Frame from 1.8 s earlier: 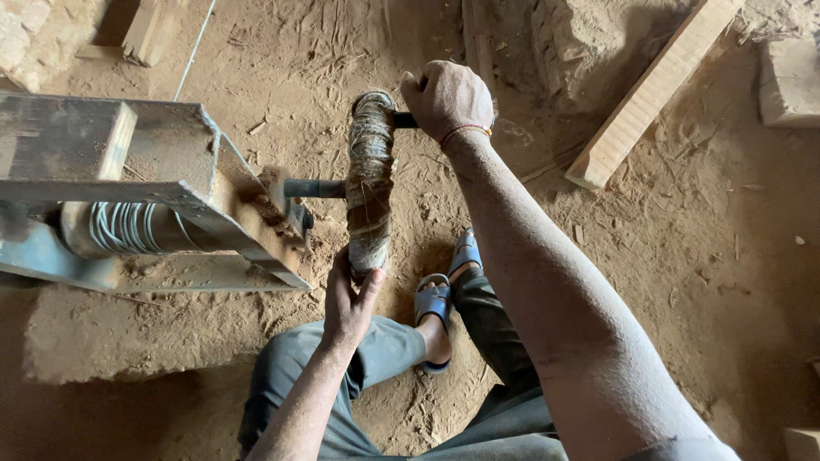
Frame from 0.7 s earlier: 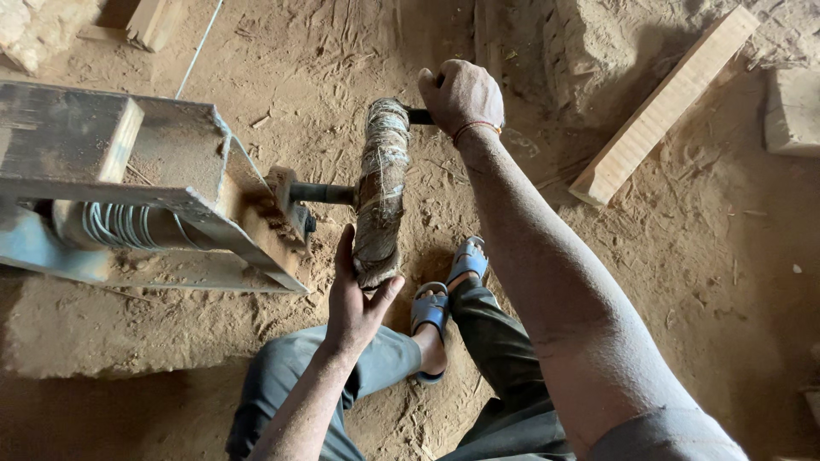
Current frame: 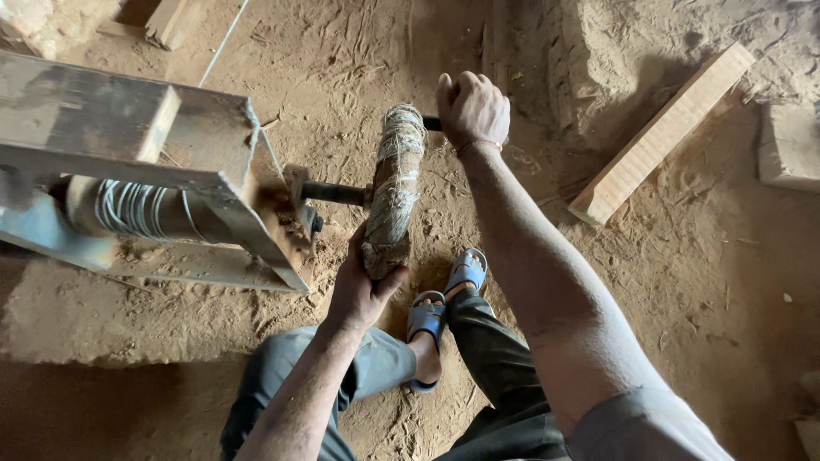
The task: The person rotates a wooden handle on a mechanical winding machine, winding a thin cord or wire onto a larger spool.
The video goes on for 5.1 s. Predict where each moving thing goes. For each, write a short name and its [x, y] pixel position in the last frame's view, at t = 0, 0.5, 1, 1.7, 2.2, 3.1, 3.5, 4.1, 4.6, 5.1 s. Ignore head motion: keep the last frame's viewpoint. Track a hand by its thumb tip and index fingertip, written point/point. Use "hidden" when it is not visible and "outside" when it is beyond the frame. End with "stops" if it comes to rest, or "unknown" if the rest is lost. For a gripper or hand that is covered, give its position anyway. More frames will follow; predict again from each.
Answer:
cloth-wrapped hand wheel with crank handle: [395, 190] [397, 189] [400, 182] [400, 160] [399, 196] [398, 210] stops
left hand: [408, 270]/[366, 219] [409, 264]/[372, 218] [415, 246]/[378, 207] [445, 206]/[404, 134] [418, 188]/[415, 117] [427, 154]/[408, 113] [432, 145]/[412, 132] [420, 129]/[412, 127] [417, 125]/[413, 123] [416, 121]/[410, 120]
right hand: [443, 81]/[456, 100] [432, 131]/[448, 122] [431, 135]/[440, 131] [427, 136]/[435, 135] [430, 152]/[442, 131] [432, 174]/[442, 137] [430, 181]/[440, 144] [424, 182]/[440, 153] [419, 180]/[437, 168] [418, 182]/[433, 181]

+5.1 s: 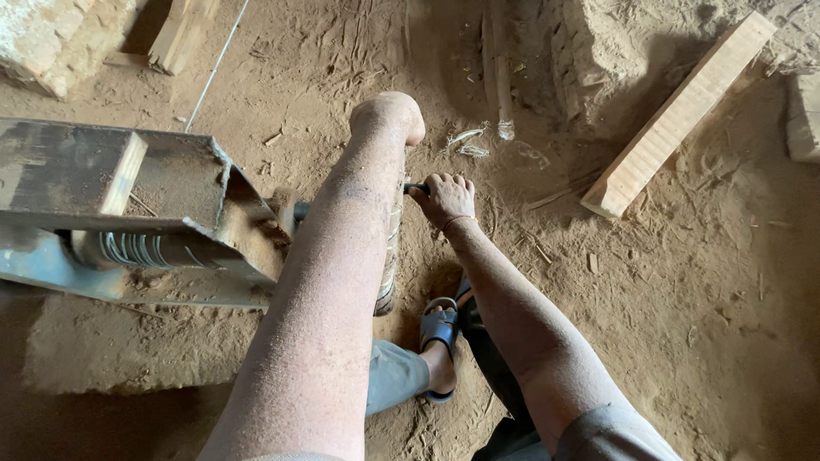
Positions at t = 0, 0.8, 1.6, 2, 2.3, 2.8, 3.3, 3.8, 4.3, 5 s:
left hand: [396, 133]/[392, 131] [395, 214]/[387, 147] [391, 161]/[383, 127] [388, 136]/[382, 127] [397, 127]/[387, 119] [390, 197]/[376, 144] [390, 199]/[376, 152] [392, 201]/[374, 140] [399, 191]/[375, 129] [401, 162]/[386, 139]
right hand: [410, 191]/[427, 188] [406, 197]/[423, 193] [404, 228]/[420, 227] [404, 247]/[420, 247] [404, 254]/[420, 254] [402, 256]/[416, 252] [405, 270]/[416, 260] [400, 284]/[420, 274] [409, 294]/[418, 280] [421, 299]/[422, 292]

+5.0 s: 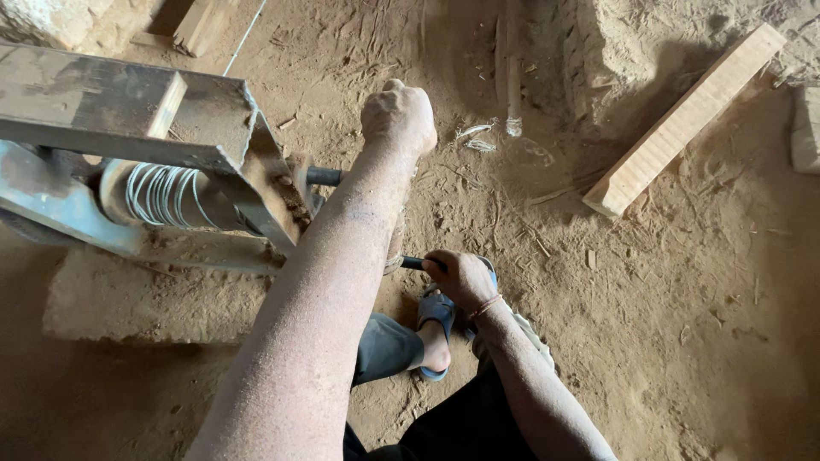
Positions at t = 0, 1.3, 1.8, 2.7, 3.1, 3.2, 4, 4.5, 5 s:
left hand: [415, 133]/[402, 112] [413, 117]/[408, 114] [414, 117]/[405, 103] [400, 170]/[395, 94] [406, 157]/[399, 92] [407, 153]/[399, 94] [414, 130]/[403, 102] [413, 124]/[404, 112] [414, 124]/[405, 115]
right hand: [426, 266]/[426, 262] [437, 264]/[438, 259] [442, 263]/[447, 271] [448, 270]/[453, 272] [453, 273]/[455, 271] [454, 273]/[456, 271] [469, 273]/[465, 264] [475, 269]/[471, 260] [487, 267]/[479, 251]

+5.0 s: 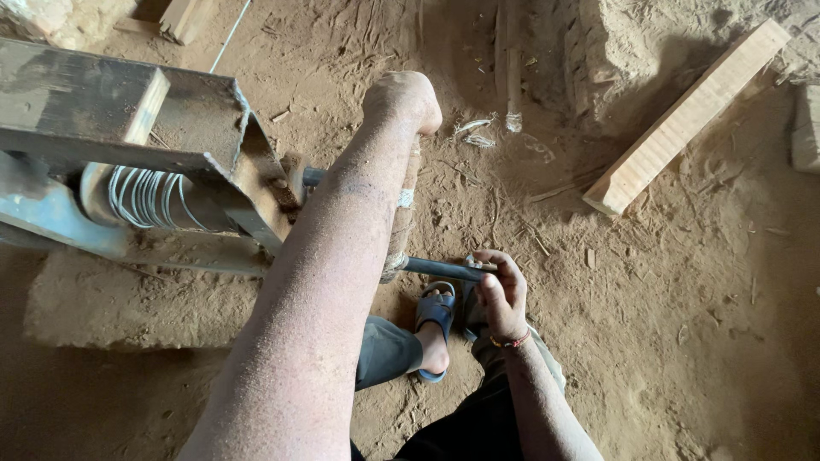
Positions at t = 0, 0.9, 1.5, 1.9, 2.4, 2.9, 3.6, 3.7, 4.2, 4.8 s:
cloth-wrapped hand wheel with crank handle: [405, 192] [403, 194] [407, 181] [409, 176] [409, 179] [398, 175] [395, 194] [396, 195] [397, 191] [402, 187]
left hand: [414, 123]/[404, 113] [414, 127]/[405, 116] [413, 126]/[406, 123] [415, 124]/[410, 126] [418, 124]/[411, 126] [420, 99]/[408, 88] [410, 161]/[388, 84] [411, 158]/[390, 87] [412, 138]/[391, 95] [414, 124]/[403, 112]
right hand: [490, 273]/[480, 256] [378, 286]/[379, 244] [377, 272]/[376, 246] [379, 263]/[376, 242] [392, 283]/[377, 242] [380, 281]/[374, 237] [383, 272]/[368, 242] [382, 269]/[370, 240] [384, 240]/[372, 227] [391, 231]/[376, 235]

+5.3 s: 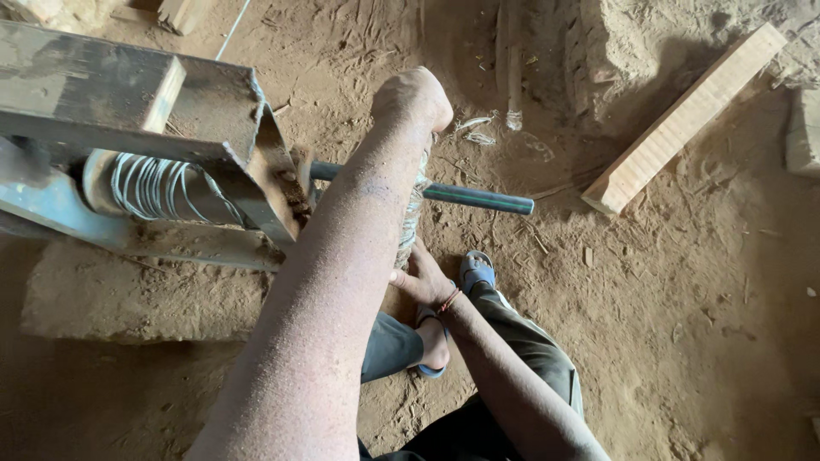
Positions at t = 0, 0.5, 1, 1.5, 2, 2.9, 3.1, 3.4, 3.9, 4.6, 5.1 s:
cloth-wrapped hand wheel with crank handle: [414, 182] [414, 176] [410, 178] [399, 172] [396, 163] [395, 138] [393, 136] [393, 135] [394, 161] [397, 177] [391, 180]
left hand: [427, 115]/[415, 104] [427, 112]/[417, 104] [430, 108]/[417, 99] [469, 179]/[449, 170] [464, 157]/[449, 155] [446, 130]/[441, 136] [448, 124]/[441, 127] [446, 115]/[442, 105] [402, 219]/[359, 167] [406, 270]/[369, 217] [405, 264]/[367, 206]
right hand: [388, 278]/[391, 227] [388, 271]/[384, 223] [392, 261]/[378, 232] [381, 254]/[376, 233] [374, 247]/[370, 224] [509, 105]/[506, 99] [493, 66]/[490, 82] [482, 65]/[488, 89] [480, 69]/[488, 96] [487, 65]/[495, 90] [475, 62]/[483, 83]

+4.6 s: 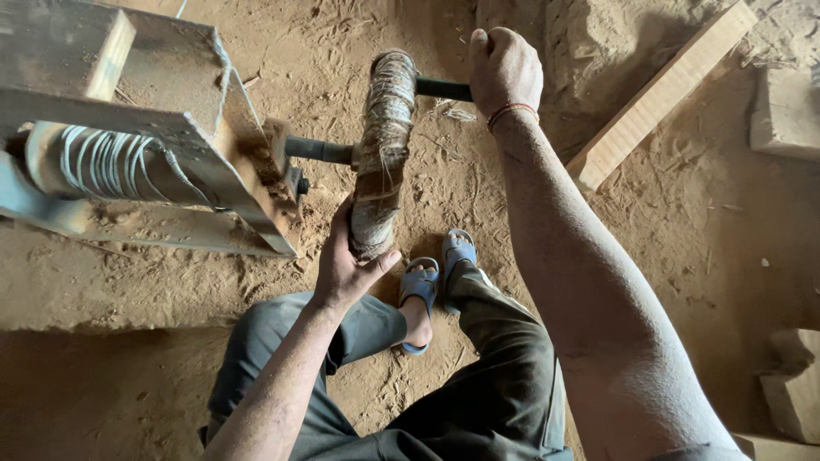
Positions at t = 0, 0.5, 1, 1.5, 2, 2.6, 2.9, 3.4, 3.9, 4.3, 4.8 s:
cloth-wrapped hand wheel with crank handle: [383, 154] [376, 157] [387, 137] [382, 138] [387, 135] [388, 128] [386, 131] [377, 155] [378, 166] stops
left hand: [396, 252]/[354, 197] [396, 247]/[352, 185] [411, 199]/[363, 144] [416, 198]/[342, 144] [403, 194]/[349, 133] [405, 172]/[352, 104] [402, 160]/[349, 99] [401, 143]/[348, 85] [412, 117]/[365, 81] [415, 100]/[366, 68] [419, 93]/[376, 72]
right hand: [478, 30]/[485, 59] [464, 27]/[471, 51] [435, 70]/[450, 78] [422, 85]/[441, 83] [421, 90]/[438, 87] [419, 106]/[436, 79] [423, 121]/[441, 75] [434, 128]/[438, 86] [428, 149]/[435, 109] [426, 155]/[431, 117] [421, 167]/[429, 133]

